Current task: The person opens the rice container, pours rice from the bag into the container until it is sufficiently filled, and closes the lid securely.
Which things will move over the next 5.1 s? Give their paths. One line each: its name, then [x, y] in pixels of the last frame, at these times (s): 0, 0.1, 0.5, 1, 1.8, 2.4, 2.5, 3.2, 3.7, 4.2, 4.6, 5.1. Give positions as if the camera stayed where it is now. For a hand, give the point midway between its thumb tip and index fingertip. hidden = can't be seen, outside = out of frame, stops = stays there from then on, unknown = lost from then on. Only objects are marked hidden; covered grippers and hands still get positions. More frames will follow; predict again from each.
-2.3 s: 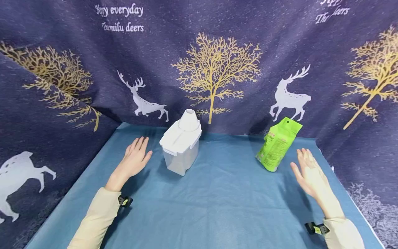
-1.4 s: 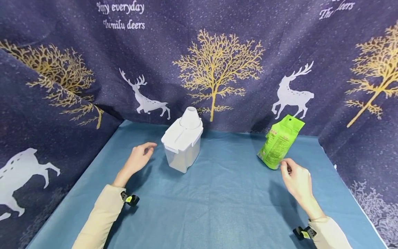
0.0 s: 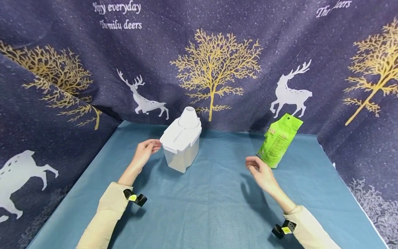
left hand: [155, 142] [155, 141] [156, 138] [158, 135] [163, 133] [164, 131] [164, 130] [170, 130] [170, 131] [168, 131] [168, 132] [171, 133]
right hand: [247, 162] [246, 161] [238, 159] [230, 154] [207, 145] [198, 139] [198, 138] [198, 133] stops

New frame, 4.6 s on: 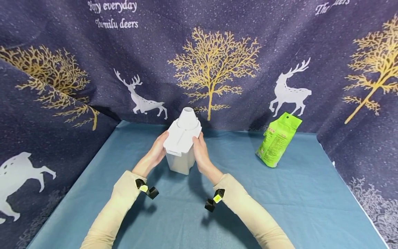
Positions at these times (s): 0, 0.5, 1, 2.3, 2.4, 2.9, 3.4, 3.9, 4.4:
white plastic rice container with lid: [183, 142] [184, 143] [186, 145] [191, 150] [191, 150] [192, 152] [194, 153] [196, 155] [197, 157]
left hand: [167, 132] [170, 133] [172, 135] [176, 138] [176, 138] [176, 139] [177, 140] [179, 142] [180, 144]
right hand: [197, 133] [198, 134] [200, 135] [205, 139] [206, 140] [208, 141] [208, 142] [210, 144] [212, 146]

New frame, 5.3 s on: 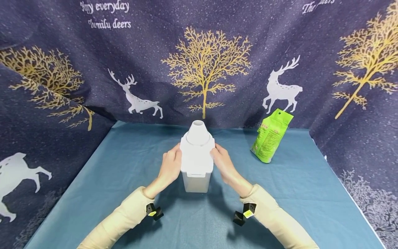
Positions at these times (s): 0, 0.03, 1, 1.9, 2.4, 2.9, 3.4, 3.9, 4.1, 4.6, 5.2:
white plastic rice container with lid: [197, 158] [197, 158] [202, 161] [208, 163] [210, 165] [212, 167] [213, 169] stops
left hand: [181, 146] [181, 146] [186, 149] [191, 154] [193, 152] [194, 155] stops
right hand: [211, 147] [211, 147] [216, 150] [220, 157] [224, 161] [226, 164] [226, 164] [226, 164] [228, 165] [228, 161] [229, 156]

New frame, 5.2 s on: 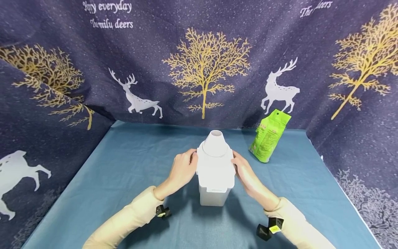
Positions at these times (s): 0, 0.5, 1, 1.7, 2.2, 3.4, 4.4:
left hand: [196, 153] [197, 152] [196, 153] [195, 153] [196, 152] [202, 143] unknown
right hand: [228, 155] [227, 150] [228, 150] [228, 150] [227, 151] [229, 154] [227, 147]

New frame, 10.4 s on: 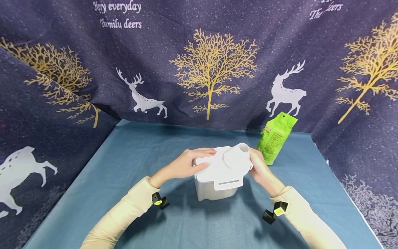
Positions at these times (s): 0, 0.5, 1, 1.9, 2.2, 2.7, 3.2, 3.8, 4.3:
left hand: [212, 160] [212, 159] [212, 159] [199, 150] [196, 156] [192, 160] [194, 159] [194, 158] [194, 155]

